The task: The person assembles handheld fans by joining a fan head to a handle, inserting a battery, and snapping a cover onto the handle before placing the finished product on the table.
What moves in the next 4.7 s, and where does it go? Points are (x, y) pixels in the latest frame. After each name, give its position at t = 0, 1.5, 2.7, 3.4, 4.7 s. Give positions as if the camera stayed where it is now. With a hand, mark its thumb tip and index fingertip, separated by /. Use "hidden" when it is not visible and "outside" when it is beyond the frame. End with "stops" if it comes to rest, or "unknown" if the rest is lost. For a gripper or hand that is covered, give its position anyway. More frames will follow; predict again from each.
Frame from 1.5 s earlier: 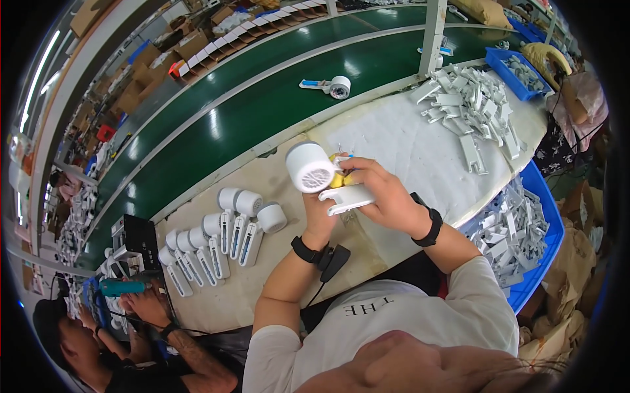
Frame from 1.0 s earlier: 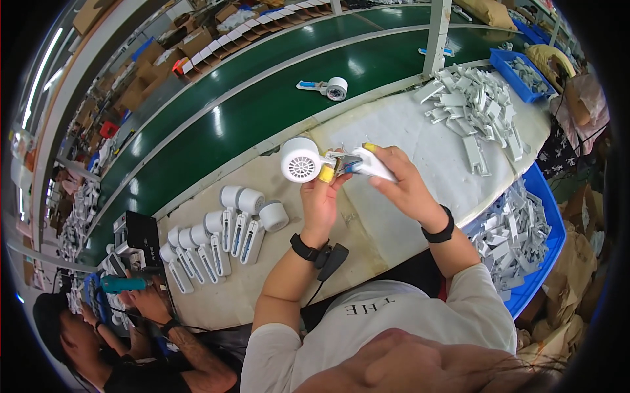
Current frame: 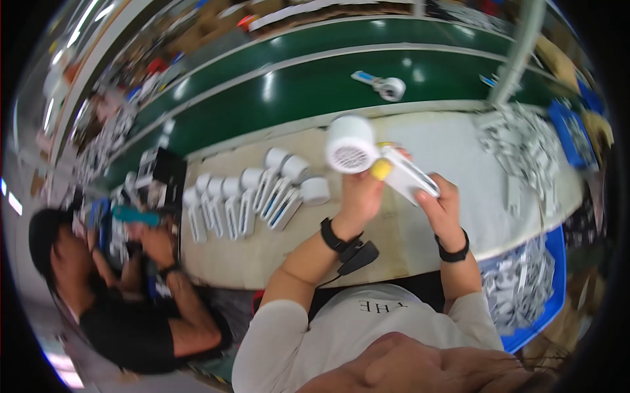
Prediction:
white handheld fan: (369, 155) (205, 191) stops
white handheld fan: (384, 86) (361, 90) (388, 189) (403, 175) (382, 161)
left hand: (384, 165)/(387, 143) (247, 178)/(242, 163) (379, 169)/(394, 169) (394, 185)/(394, 181) (377, 177)/(387, 173)
right hand: (411, 193)/(414, 190) (383, 99)/(375, 77) (402, 211)/(403, 159) (439, 188)/(438, 143) (471, 178)/(474, 170)

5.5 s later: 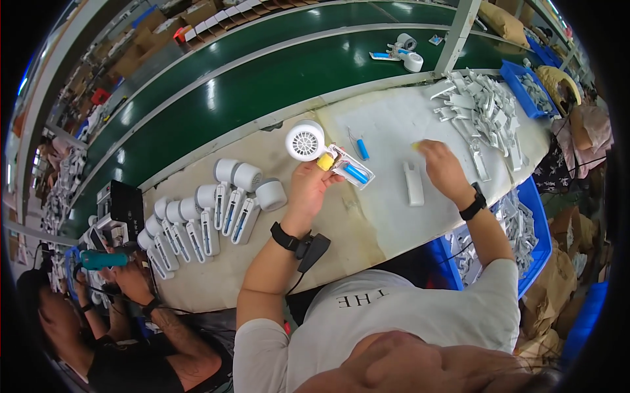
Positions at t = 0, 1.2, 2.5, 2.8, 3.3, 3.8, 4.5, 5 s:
white handheld fan: (321, 153) (291, 157) (172, 166) (173, 173) stops
white handle cover: (413, 185) (334, 166) hidden hidden hidden hidden hidden hidden
white handheld fan: (405, 60) (405, 60) (374, 61) (365, 67) (351, 123) (354, 163) (364, 183) (372, 165)
left hand: (325, 158)/(331, 146) (308, 161)/(307, 141) (173, 176)/(159, 163) (237, 143)/(230, 126) (313, 136)/(345, 135) (322, 153)/(338, 145) (344, 158)/(354, 160) (345, 166)/(351, 162)
right hand: (422, 169)/(412, 157) (348, 176)/(346, 165) (378, 71)/(386, 54) (380, 78)/(373, 55) (382, 114)/(369, 110) (393, 143)/(370, 135) (383, 172)/(366, 167) (393, 182)/(400, 130)

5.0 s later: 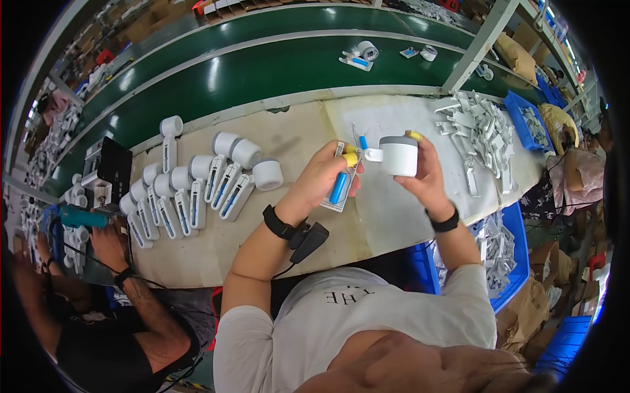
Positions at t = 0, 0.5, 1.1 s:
left hand: (350, 157)/(356, 154) (356, 171)/(356, 163) (363, 186)/(361, 180)
right hand: (393, 181)/(408, 133) (401, 171)/(397, 124) (387, 162)/(371, 138)

